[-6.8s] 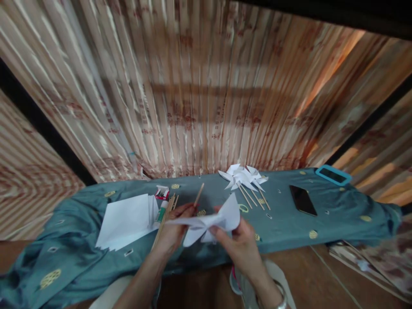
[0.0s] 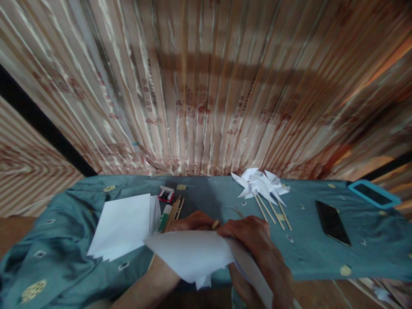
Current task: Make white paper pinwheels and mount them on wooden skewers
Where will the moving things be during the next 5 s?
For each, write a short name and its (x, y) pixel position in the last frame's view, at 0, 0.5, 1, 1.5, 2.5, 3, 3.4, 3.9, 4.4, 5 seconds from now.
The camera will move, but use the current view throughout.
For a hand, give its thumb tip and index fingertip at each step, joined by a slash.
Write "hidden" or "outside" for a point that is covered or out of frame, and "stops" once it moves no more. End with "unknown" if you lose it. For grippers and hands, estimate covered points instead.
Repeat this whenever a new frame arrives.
white paper pinwheel: (207, 252) (207, 254) (206, 255) (208, 259) (209, 234) (207, 227) (201, 240) (201, 252) (199, 255) (198, 257)
wooden skewer: (214, 227) (214, 228) (213, 228) (213, 232) hidden hidden (181, 294) (182, 302) (183, 308) outside
left hand: (216, 229)/(214, 233) (214, 228)/(212, 235) (214, 230)/(216, 231) (209, 230)/(213, 228) (209, 232)/(211, 225) (207, 229)/(208, 227) (208, 251)/(204, 248) (204, 260)/(203, 250) (204, 266)/(200, 270) (197, 280)/(195, 287)
right hand: (227, 252)/(224, 231) (225, 251)/(222, 234) (226, 254)/(223, 231) (226, 249)/(222, 232) (215, 227)/(210, 216) (210, 225)/(207, 224) (203, 241)/(202, 238) (202, 254)/(202, 253) (201, 257)/(202, 255) (199, 259)/(201, 253)

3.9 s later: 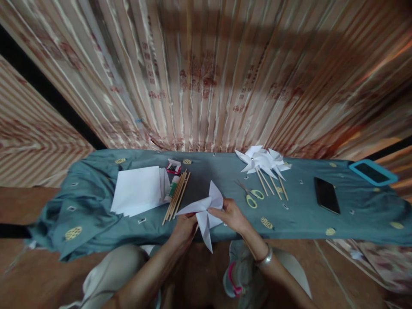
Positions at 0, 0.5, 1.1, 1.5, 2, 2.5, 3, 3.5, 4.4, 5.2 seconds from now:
white paper pinwheel: (206, 210) (205, 213) (204, 214) (203, 214) (203, 214) (199, 218) (194, 221) stops
wooden skewer: (192, 241) (192, 247) (192, 254) (190, 255) (191, 254) (189, 266) stops
left hand: (209, 215)/(208, 209) (209, 219)/(206, 223) (204, 228)/(202, 235) (202, 229)/(200, 235) (203, 228)/(200, 236) (202, 236)/(198, 238) (197, 237)/(190, 241) (197, 238)/(189, 243) (199, 235)/(192, 242) (197, 236)/(192, 244)
right hand: (208, 211)/(207, 212) (206, 214)/(207, 214) (205, 215)/(206, 212) (204, 215)/(205, 213) (204, 215)/(205, 214) (199, 221)/(203, 217) (194, 224)/(199, 221) (196, 223)/(199, 222) (196, 222)/(199, 218) (195, 222)/(199, 224)

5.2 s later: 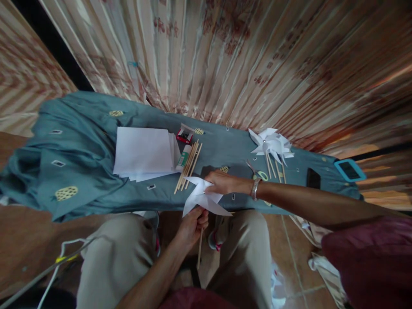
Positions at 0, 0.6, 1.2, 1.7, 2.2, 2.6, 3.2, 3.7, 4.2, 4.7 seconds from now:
white paper pinwheel: (204, 193) (203, 192) (205, 191) (205, 190) (204, 191) (205, 191) (225, 185) (231, 163) (232, 138) (222, 127)
wooden skewer: (202, 230) (202, 230) (203, 229) (203, 228) (201, 229) (202, 232) (220, 230) (227, 206) (227, 174) (217, 162)
left hand: (209, 205)/(203, 212) (210, 206)/(204, 214) (212, 204)/(203, 211) (211, 203)/(204, 209) (211, 204)/(203, 212) (213, 207)/(206, 214) (235, 207)/(223, 210) (239, 186)/(229, 186) (234, 159)/(228, 161) (224, 164)/(218, 159)
right hand: (206, 193)/(209, 195) (208, 192)/(208, 195) (208, 191)/(209, 192) (208, 192)/(211, 188) (207, 192)/(209, 188) (209, 192)/(210, 190) (228, 181)/(234, 162) (227, 213)/(221, 206) (217, 183)/(212, 184) (216, 171)/(210, 171)

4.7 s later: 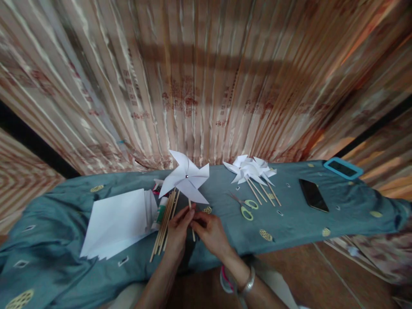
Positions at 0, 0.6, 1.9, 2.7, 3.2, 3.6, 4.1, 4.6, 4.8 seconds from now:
white paper pinwheel: (187, 176) (197, 179) (201, 186) (204, 183) (195, 180) (200, 178) (199, 179) (206, 181) (205, 181)
wooden skewer: (191, 210) (195, 214) (197, 224) (199, 220) (195, 216) (197, 214) (195, 212) (199, 216) (198, 216)
left hand: (195, 211)/(193, 206) (198, 217)/(195, 211) (201, 222)/(199, 218) (201, 223)/(198, 215) (197, 219)/(194, 212) (199, 220)/(197, 214) (198, 222)/(195, 216) (203, 225)/(200, 220) (201, 224)/(199, 218)
right hand: (191, 221)/(185, 223) (223, 209)/(217, 195) (236, 208)/(224, 197) (222, 214)/(211, 201) (193, 246)/(194, 248) (193, 240)/(191, 243) (228, 207)/(221, 199) (227, 208)/(220, 193) (215, 217)/(203, 208)

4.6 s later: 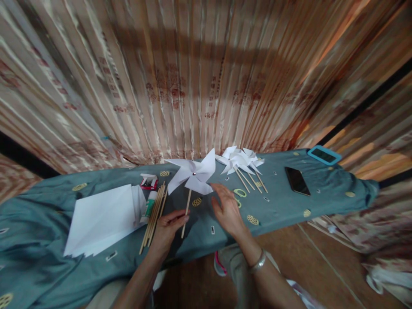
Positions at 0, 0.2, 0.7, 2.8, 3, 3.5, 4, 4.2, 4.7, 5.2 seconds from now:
white paper pinwheel: (194, 173) (192, 173) (198, 175) (196, 174) (196, 174) (200, 175) (182, 167) (181, 162) (210, 147) (219, 160)
wooden skewer: (187, 207) (186, 207) (188, 210) (188, 210) (187, 211) (191, 208) (186, 207) (187, 202) (217, 179) (229, 180)
left hand: (190, 215)/(188, 211) (189, 215)/(187, 210) (191, 218)/(190, 213) (191, 217)/(189, 212) (191, 217)/(189, 212) (193, 219)/(191, 214) (190, 212)/(187, 206) (191, 207)/(188, 202) (181, 210)/(179, 199) (162, 219)/(163, 208)
right hand: (215, 197)/(208, 184) (203, 207)/(191, 199) (226, 192)/(223, 174) (207, 216)/(194, 210) (219, 200)/(209, 199) (215, 209)/(204, 196) (186, 236)/(188, 237) (188, 229)/(187, 233) (222, 199)/(222, 206) (238, 195)/(239, 200)

